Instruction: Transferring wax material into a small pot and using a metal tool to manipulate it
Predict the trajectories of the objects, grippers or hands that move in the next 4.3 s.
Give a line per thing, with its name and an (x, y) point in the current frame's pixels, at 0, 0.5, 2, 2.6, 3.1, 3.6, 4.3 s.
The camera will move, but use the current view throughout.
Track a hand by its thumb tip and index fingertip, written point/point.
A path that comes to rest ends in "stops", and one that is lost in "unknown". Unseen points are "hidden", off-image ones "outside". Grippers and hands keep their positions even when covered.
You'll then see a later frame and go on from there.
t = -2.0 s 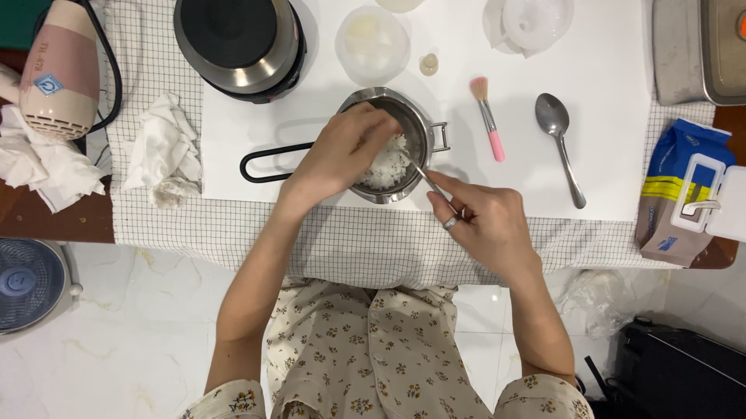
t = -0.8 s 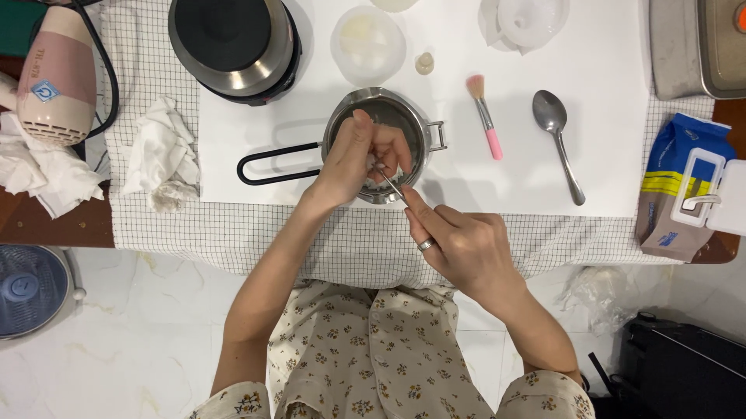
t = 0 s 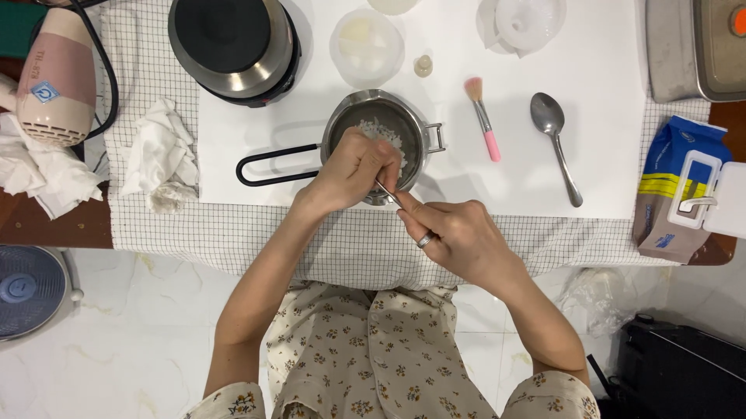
thin metal spatula tool: (394, 199) (407, 190) (421, 166) (416, 166) (421, 154) (407, 156) (412, 153)
left hand: (395, 136)/(399, 193) (412, 141)/(391, 178) (407, 137)/(413, 144) (382, 115)/(397, 144) (396, 112)/(403, 136) (397, 116)/(395, 147) (396, 130)/(396, 145)
right hand: (407, 213)/(392, 196) (405, 200)/(390, 174) (426, 171)/(422, 167) (424, 173)/(426, 170) (435, 161)/(433, 161) (424, 167)/(417, 161) (417, 155)/(416, 151)

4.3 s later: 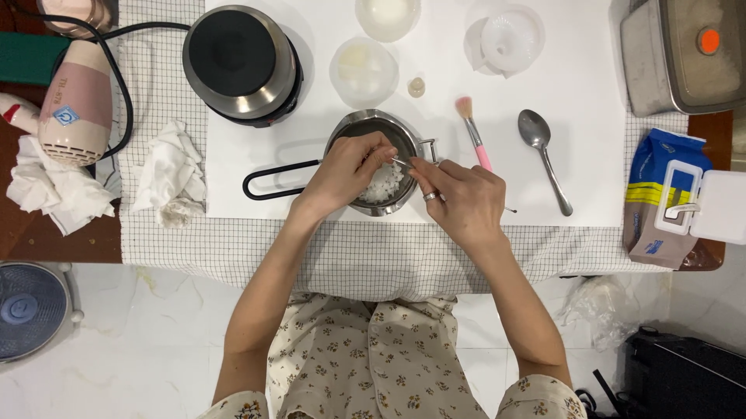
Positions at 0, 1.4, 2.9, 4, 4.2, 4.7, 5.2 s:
thin metal spatula tool: (408, 166) (414, 175) (424, 182) (424, 175) (420, 177) stops
left hand: (393, 145)/(393, 160) (378, 154)/(384, 162) (381, 153)/(384, 155) (370, 179)/(378, 167) (371, 186)/(392, 163) (369, 164)/(396, 137) (383, 138)/(395, 155)
right hand: (413, 168)/(412, 165) (420, 176)/(420, 173) (422, 181)/(426, 175) stops

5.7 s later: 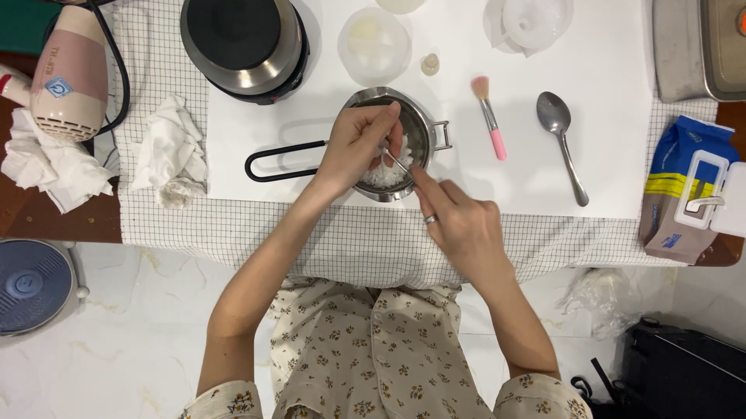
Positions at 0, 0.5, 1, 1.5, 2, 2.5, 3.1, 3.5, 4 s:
thin metal spatula tool: (406, 170) (399, 179) (424, 181) (408, 171) (397, 172) (393, 174) (404, 173) (412, 171) (411, 178)
left hand: (398, 103)/(404, 148) (397, 105)/(400, 158) (369, 92)/(406, 79) (387, 104)/(405, 139) (373, 101)/(391, 144) (368, 107)/(382, 151) (369, 100)/(384, 137) (383, 108)/(405, 146) (381, 111)/(409, 160)
right hand: (420, 188)/(413, 176) (407, 198)/(399, 181) (416, 190)/(413, 168) (432, 182)/(421, 181) (429, 193)/(405, 175) (404, 188)/(400, 178) (409, 185)/(408, 179) (427, 180)/(420, 175) (444, 186)/(423, 182)

